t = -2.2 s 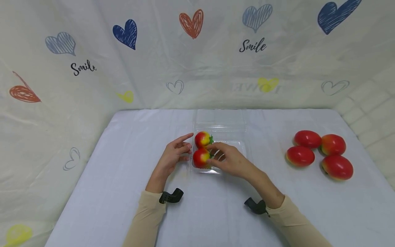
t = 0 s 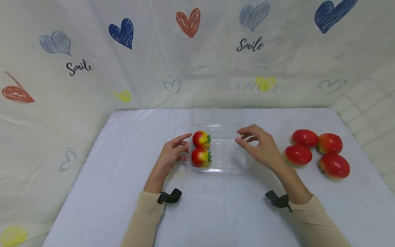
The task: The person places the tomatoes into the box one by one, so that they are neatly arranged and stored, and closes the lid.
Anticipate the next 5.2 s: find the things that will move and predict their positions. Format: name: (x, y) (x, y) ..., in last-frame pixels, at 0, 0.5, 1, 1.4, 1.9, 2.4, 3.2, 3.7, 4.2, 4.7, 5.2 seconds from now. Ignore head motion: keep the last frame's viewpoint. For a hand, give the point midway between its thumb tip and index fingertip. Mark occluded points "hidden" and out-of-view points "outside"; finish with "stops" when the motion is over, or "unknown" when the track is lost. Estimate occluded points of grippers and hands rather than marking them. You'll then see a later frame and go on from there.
right hand: (243, 137) (254, 133) (262, 131) (267, 130) (275, 128) (282, 128) (293, 128) (298, 127) (305, 127) (311, 129) (310, 132)

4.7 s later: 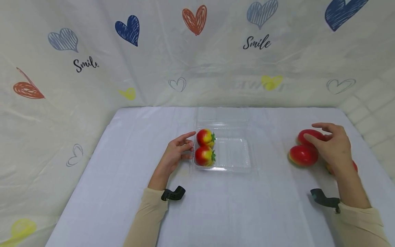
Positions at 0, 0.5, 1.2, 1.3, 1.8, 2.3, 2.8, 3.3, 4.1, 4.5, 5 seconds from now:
red and yellow tomato: (310, 137) (310, 137) (302, 139) (301, 139) (299, 138) (297, 137) (299, 131) (298, 129) (293, 130) (290, 131) (282, 134)
right hand: (318, 130) (317, 132) (312, 136) (311, 136) (309, 134) (308, 134) (309, 128) (306, 126) (299, 127) (294, 127) (284, 130)

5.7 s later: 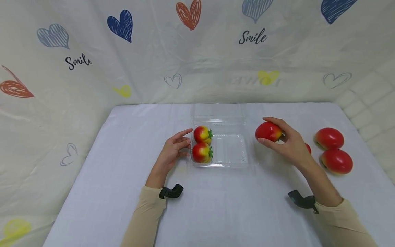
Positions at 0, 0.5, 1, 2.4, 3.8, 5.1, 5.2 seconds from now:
red and yellow tomato: (268, 132) (267, 135) (265, 134) (253, 130) (237, 131) (228, 133) (227, 133)
right hand: (269, 129) (265, 132) (262, 131) (256, 130) (243, 131) (234, 133) (233, 134)

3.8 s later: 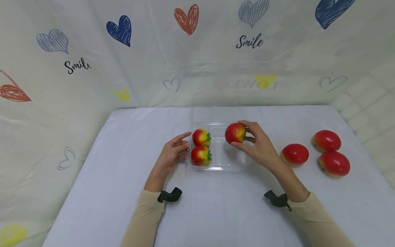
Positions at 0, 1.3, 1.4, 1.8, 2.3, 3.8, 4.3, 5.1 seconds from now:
red and yellow tomato: (235, 134) (226, 136) (225, 136) (223, 137) (220, 137) stops
right hand: (241, 134) (231, 136) (231, 136) (229, 137) (226, 138) stops

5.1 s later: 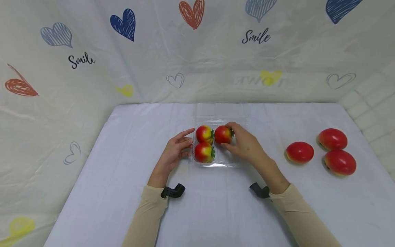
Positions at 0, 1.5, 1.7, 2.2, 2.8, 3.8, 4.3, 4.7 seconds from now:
right hand: (230, 137) (229, 135) (229, 134) (229, 135) (232, 133) (259, 126) (275, 128) (283, 132)

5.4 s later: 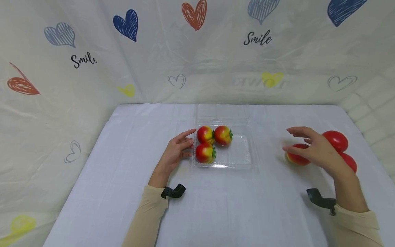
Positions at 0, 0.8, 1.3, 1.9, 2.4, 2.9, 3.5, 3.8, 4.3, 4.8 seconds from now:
red and yellow tomato: (298, 155) (300, 154) (300, 152) (291, 145) (289, 141) (291, 140) (279, 134) (276, 135) (272, 135) (270, 132)
right hand: (292, 140) (298, 152) (302, 154) (294, 145) (290, 138) (287, 138) (278, 131) (273, 132) (269, 131) (268, 127)

